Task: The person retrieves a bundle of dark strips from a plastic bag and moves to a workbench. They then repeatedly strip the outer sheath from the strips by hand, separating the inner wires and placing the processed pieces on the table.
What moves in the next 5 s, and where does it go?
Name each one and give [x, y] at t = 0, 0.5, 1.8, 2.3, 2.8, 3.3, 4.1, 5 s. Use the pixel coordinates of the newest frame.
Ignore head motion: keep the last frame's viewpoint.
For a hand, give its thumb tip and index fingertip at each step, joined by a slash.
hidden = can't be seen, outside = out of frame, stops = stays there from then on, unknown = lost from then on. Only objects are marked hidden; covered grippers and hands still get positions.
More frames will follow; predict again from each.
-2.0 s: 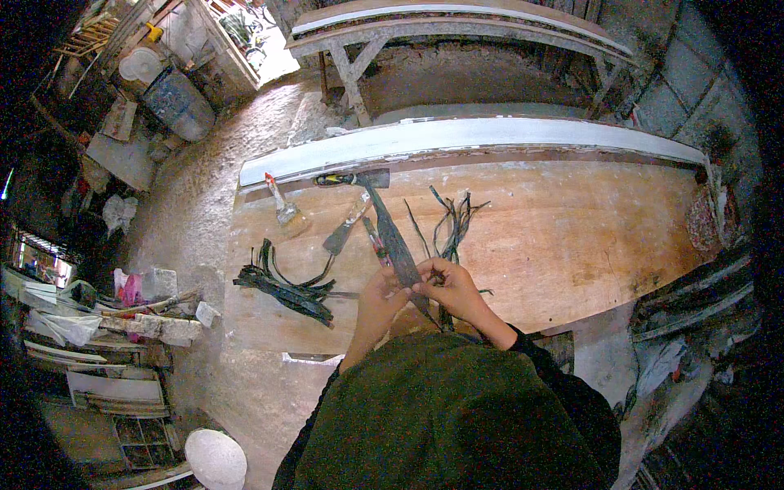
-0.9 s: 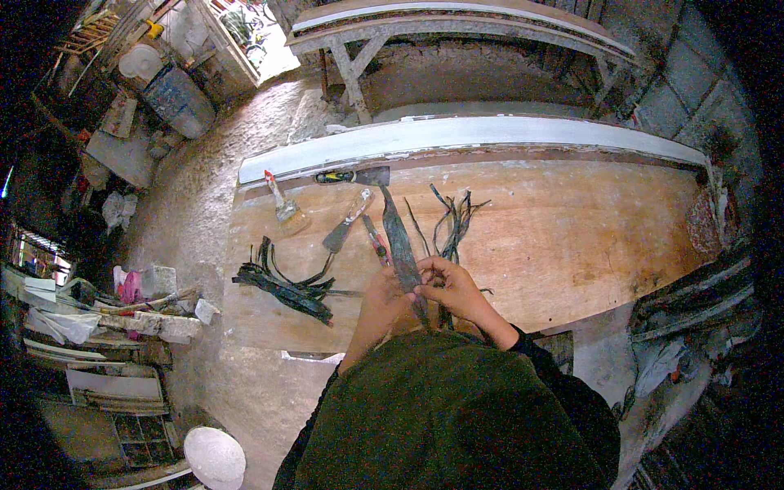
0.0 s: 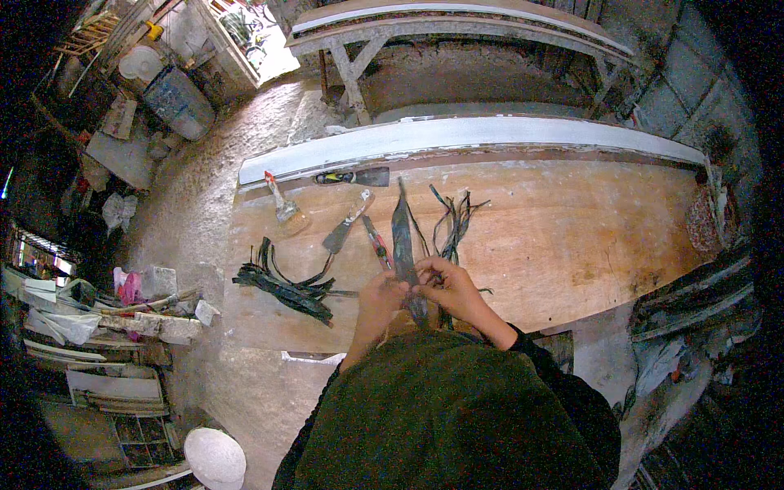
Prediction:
wide dark cable strip: [403, 251] [390, 253] [398, 249] [399, 248] [385, 267] [241, 311] [346, 264] [400, 251]
thin dark cable strand: hidden hidden hidden hidden [425, 272] [481, 254] [464, 273] hidden
left hand: [404, 284]/[404, 275] [409, 287]/[410, 282] [411, 292]/[413, 282] [416, 294]/[417, 285] [359, 290]/[362, 278] [222, 313]/[227, 306] [361, 280]/[363, 274] [409, 292]/[410, 286]
right hand: [417, 289]/[416, 273] [419, 289]/[418, 278] [424, 293]/[429, 281] [422, 293]/[431, 283] [442, 274]/[450, 265] [500, 250]/[506, 244] [466, 268]/[471, 255] [418, 287]/[420, 285]

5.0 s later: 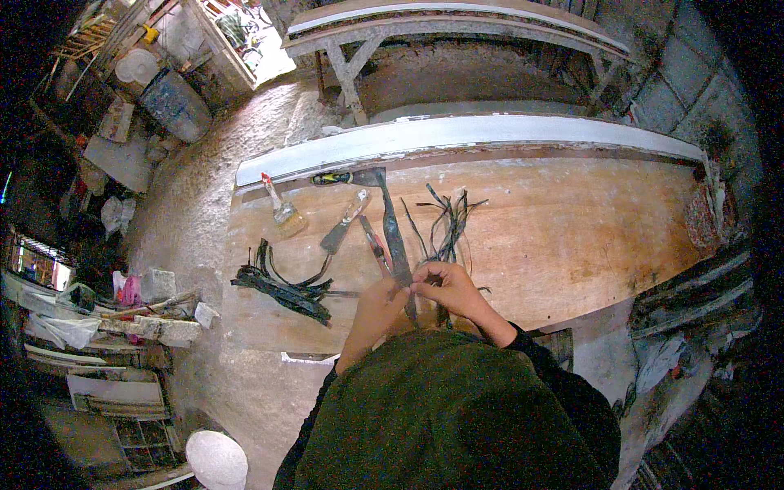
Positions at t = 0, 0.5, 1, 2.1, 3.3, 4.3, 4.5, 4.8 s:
wide dark cable strip: [397, 251] [405, 249] [408, 250] [327, 263] [379, 251] [281, 292] [293, 283] [293, 290]
left hand: [407, 291]/[407, 286] [407, 289]/[406, 287] [408, 290]/[410, 281] [299, 283]/[304, 269] [388, 278]/[388, 278] [343, 313]/[341, 305] [341, 316]/[338, 305] [350, 318]/[345, 312]
right hand: [415, 287]/[417, 285] [417, 287]/[420, 281] [415, 292]/[421, 283] [442, 277]/[452, 272] [407, 286]/[409, 280] [357, 323]/[356, 315] [352, 324]/[349, 314] [368, 326]/[354, 305]

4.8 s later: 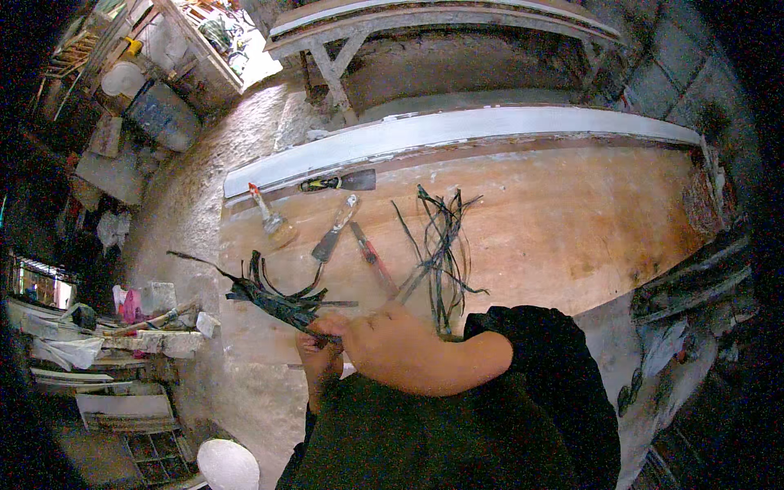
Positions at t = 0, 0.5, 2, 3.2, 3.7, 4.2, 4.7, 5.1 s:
wide dark cable strip: [282, 311] [347, 267] [381, 265] [293, 286] hidden hidden hidden hidden
thin dark sheathed wire: hidden hidden hidden [484, 274] [457, 280] [454, 302] [449, 304] hidden
left hand: [343, 334]/[338, 328] [362, 319]/[358, 311] [391, 304]/[387, 306] [297, 294]/[297, 293] [427, 274]/[424, 269] [330, 292]/[328, 284] [323, 286]/[318, 278] [387, 310]/[386, 300]
right hand: [360, 346]/[344, 326] [386, 333]/[381, 321] [401, 311]/[405, 296] [488, 260]/[489, 260] [457, 273]/[457, 256] [454, 288]/[459, 282] [451, 290]/[453, 282] [454, 277]/[462, 269]

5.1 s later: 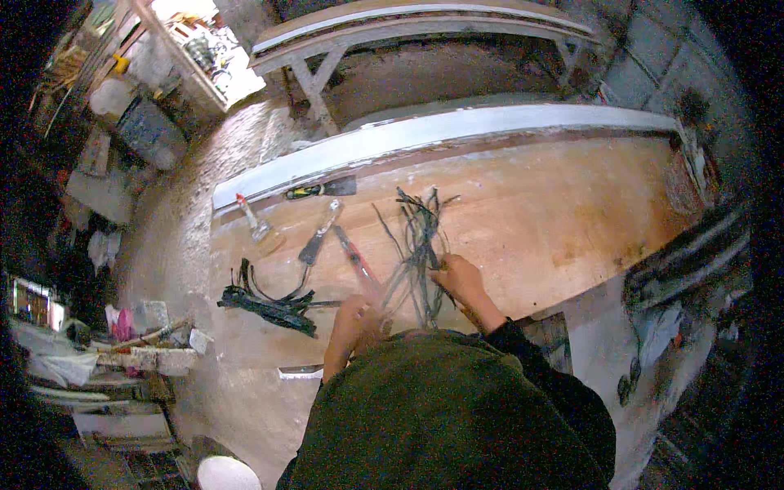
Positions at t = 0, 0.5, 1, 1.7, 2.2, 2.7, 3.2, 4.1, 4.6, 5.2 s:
thin dark sheathed wire: hidden hidden hidden [472, 274] [466, 280] [495, 251] [503, 191] [523, 177] stops
left hand: [372, 309]/[371, 299] [408, 308]/[418, 282] [450, 338]/[466, 325] [433, 257]/[443, 243] [407, 270]/[415, 262] [445, 285]/[443, 283] [508, 248]/[506, 247] [529, 219]/[528, 215] [520, 210]/[521, 207] [521, 210]/[521, 203]
right hand: [435, 273]/[444, 265] [428, 301]/[431, 293] [420, 310]/[420, 302] [460, 263]/[457, 266] [515, 290]/[513, 294] [554, 238]/[539, 224] [524, 224]/[522, 227] [524, 203]/[521, 204] [518, 195]/[517, 196] [519, 199]/[521, 201]

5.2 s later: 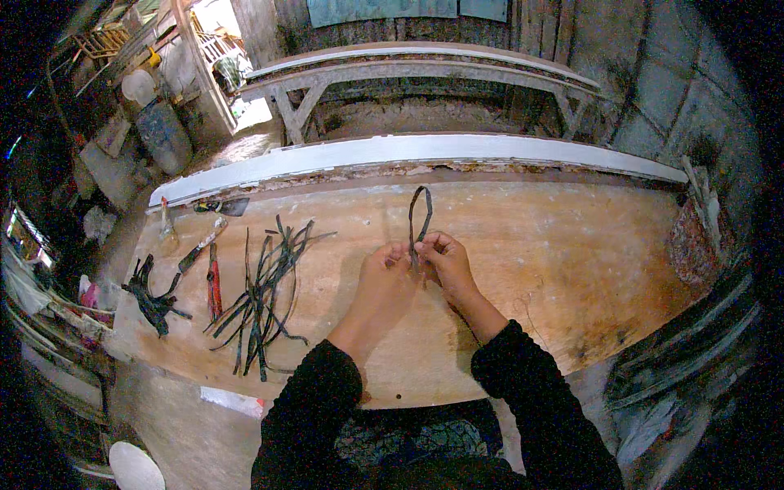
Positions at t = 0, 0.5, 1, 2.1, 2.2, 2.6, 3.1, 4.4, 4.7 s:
thin dark sheathed wire: [421, 206] [418, 209] [408, 212] [384, 219] [373, 218] [374, 220] [394, 209] [417, 216] [412, 254]
left hand: [414, 260]/[417, 249] [415, 261]/[419, 251] [419, 261]/[419, 254] [401, 251]/[401, 251] [398, 250]/[398, 252] [406, 252]/[399, 251] [404, 251]/[397, 250] [405, 256]/[405, 253] [403, 254]/[407, 251]
right hand: [418, 244]/[422, 248] [419, 246]/[422, 249] [420, 247]/[422, 247] [412, 265]/[410, 258] [411, 263]/[411, 257] [418, 251]/[419, 249] [410, 258]/[406, 258] [414, 260]/[418, 255] [413, 262]/[415, 259]

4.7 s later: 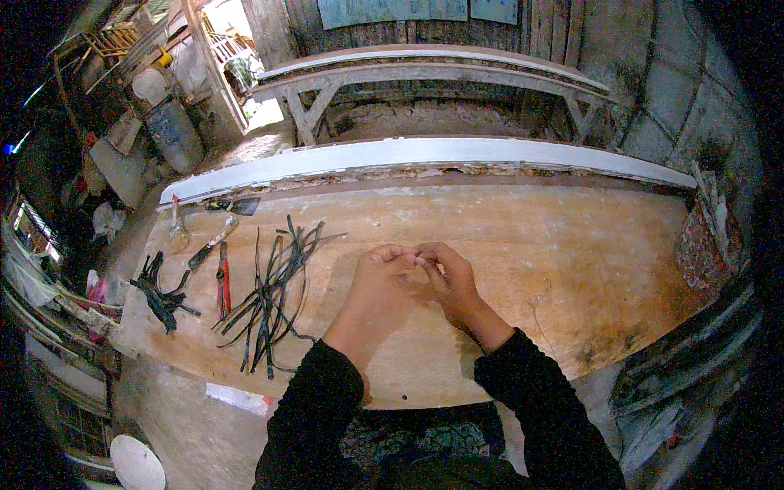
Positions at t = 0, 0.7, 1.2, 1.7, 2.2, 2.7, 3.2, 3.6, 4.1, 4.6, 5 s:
thin dark sheathed wire: [420, 256] [440, 236] [422, 256] [440, 243] [437, 242] [432, 246] [416, 259] [420, 264] [420, 255] stops
left hand: [412, 256]/[416, 253] [414, 254]/[406, 239] [418, 261]/[410, 242] [415, 258]/[400, 232] [414, 263]/[389, 225] [421, 271]/[387, 227] [413, 262]/[387, 234] [418, 260]/[418, 257] [418, 260]/[417, 252] [421, 261]/[422, 257] [424, 262]/[420, 255]

